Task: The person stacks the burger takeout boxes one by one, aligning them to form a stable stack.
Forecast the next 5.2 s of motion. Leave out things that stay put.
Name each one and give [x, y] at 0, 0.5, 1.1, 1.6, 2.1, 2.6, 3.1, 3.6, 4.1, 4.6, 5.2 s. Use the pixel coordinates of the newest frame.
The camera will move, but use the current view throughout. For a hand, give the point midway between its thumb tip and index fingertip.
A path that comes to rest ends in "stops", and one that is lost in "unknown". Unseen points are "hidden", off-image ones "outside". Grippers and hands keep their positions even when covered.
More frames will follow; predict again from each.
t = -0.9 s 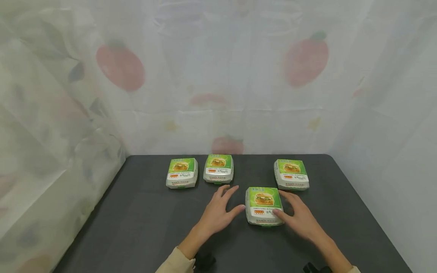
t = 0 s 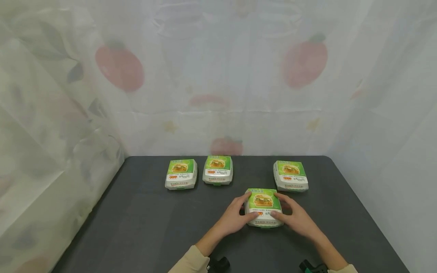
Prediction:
green and white burger box: [264, 208] [256, 207] [242, 211] [239, 216] stops
left hand: [250, 203] [243, 202] [229, 206] [226, 210] stops
right hand: [269, 203] [261, 202] [247, 207] [242, 212] [243, 212] [252, 206] [264, 193] [279, 179] [288, 172] [294, 172] [294, 175]

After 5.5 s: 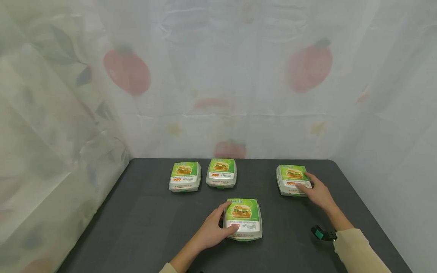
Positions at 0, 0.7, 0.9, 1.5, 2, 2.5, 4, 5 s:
green and white burger box: [243, 219] [243, 219] [243, 219] [243, 219] [243, 220] [243, 220] [242, 225] [244, 233]
green and white burger box: [294, 180] [294, 179] [293, 179] [285, 179] [275, 186] [266, 191] [255, 201] [247, 202]
left hand: [230, 214] [230, 214] [230, 214] [231, 214] [230, 214] [231, 214] [226, 209] [229, 203]
right hand: [299, 179] [300, 178] [299, 177] [292, 177] [282, 184] [272, 189] [261, 199] [256, 205]

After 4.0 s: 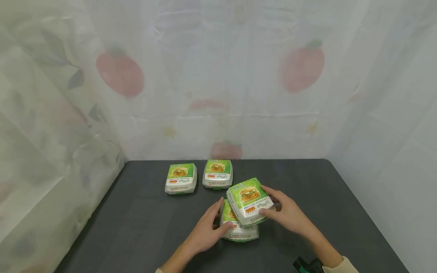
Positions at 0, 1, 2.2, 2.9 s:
green and white burger box: [251, 202] [243, 203] [242, 208] [241, 208]
left hand: [222, 210] [226, 204] [222, 205] [208, 178]
right hand: [257, 199] [252, 205] [250, 208] [249, 208]

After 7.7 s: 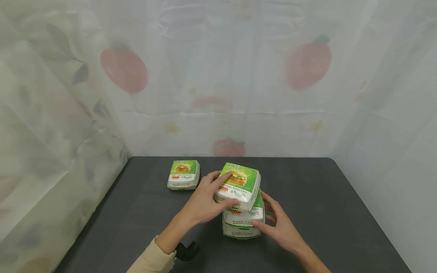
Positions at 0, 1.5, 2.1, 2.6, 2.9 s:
left hand: [230, 188] [233, 190] [231, 194] [212, 187] [198, 179]
right hand: [254, 205] [256, 190] stops

